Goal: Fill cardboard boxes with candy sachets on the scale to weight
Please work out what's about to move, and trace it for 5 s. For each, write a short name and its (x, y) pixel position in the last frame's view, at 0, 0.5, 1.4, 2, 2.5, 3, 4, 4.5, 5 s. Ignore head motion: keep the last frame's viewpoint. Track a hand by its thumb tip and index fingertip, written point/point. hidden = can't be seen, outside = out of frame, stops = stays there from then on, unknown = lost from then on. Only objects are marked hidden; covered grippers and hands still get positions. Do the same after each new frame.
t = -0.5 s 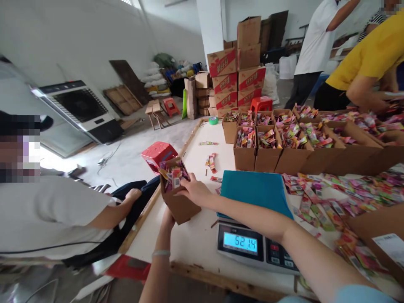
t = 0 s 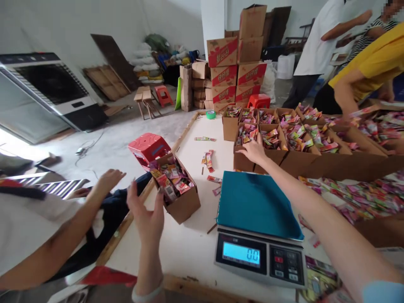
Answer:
cardboard box of candy sachets: (246, 147) (231, 142) (289, 192) stops
handful of candy sachets: hidden hidden hidden (326, 200) (307, 186) (277, 165) hidden hidden hidden
handful of candy sachets: hidden hidden hidden hidden hidden hidden hidden (307, 187) (367, 131)
left hand: (166, 189)/(141, 178) (213, 145)/(223, 151) (244, 187)/(238, 199) (235, 167)/(236, 162) (242, 130)/(234, 114) (253, 132)/(250, 129) (225, 146)/(226, 141) (218, 153)/(216, 146) (226, 151)/(221, 140)
right hand: (236, 149)/(241, 148) (225, 132)/(229, 136) unknown

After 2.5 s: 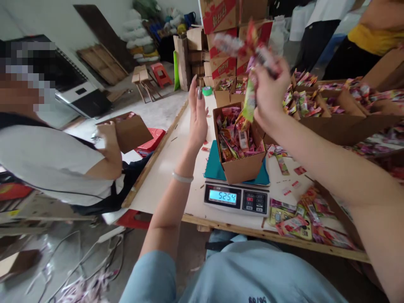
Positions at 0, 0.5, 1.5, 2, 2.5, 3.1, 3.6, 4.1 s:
cardboard box of candy sachets: (239, 141) (239, 141) (239, 141) (239, 141) (239, 141) (239, 141) (176, 144) (163, 156)
handful of candy sachets: (277, 148) (243, 126) hidden hidden hidden hidden hidden hidden
handful of candy sachets: hidden hidden hidden (287, 153) (313, 89) (237, 134) hidden hidden
left hand: (203, 95)/(202, 83) (222, 99)/(222, 97) (206, 116)/(208, 112) (197, 121)/(197, 116) (200, 117)/(198, 108) (182, 144)/(183, 138) unknown

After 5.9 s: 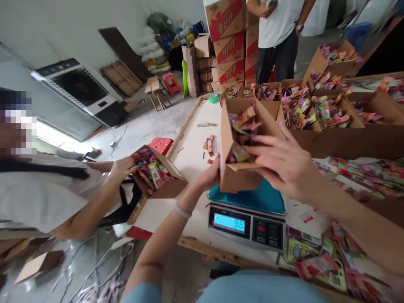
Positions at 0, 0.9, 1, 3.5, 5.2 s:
cardboard box of candy sachets: (246, 143) (242, 166) stops
left hand: (225, 162)/(233, 168) (226, 148)/(220, 128) (227, 151)/(219, 130) (209, 154)/(205, 136) (213, 142)/(208, 124)

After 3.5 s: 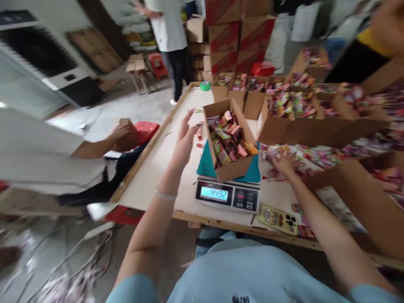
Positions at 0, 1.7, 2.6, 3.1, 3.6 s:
handful of candy sachets: hidden hidden hidden (348, 145) (291, 156)
left hand: (202, 126)/(199, 112) (206, 117)/(203, 101) (204, 121)/(197, 100) unknown

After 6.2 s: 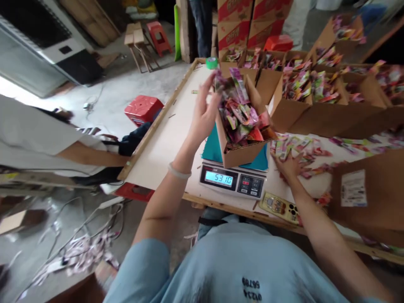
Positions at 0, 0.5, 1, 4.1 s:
handful of candy sachets: (285, 148) (268, 124) (234, 80) hidden
left hand: (222, 95)/(222, 80) (240, 124)/(239, 128) (211, 84)/(218, 70) (183, 148)/(181, 138)

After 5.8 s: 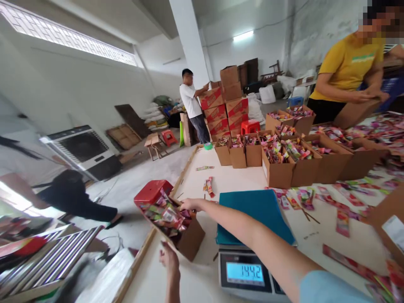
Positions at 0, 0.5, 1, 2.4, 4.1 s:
cardboard box of candy sachets: (278, 160) (283, 157) (345, 209) (250, 205) (250, 205)
handful of candy sachets: hidden hidden hidden (317, 206) (244, 144)
right hand: (169, 212)/(175, 216) (283, 167)/(280, 163) (402, 225)/(392, 224) (303, 218)/(317, 203) (243, 154)/(249, 150)

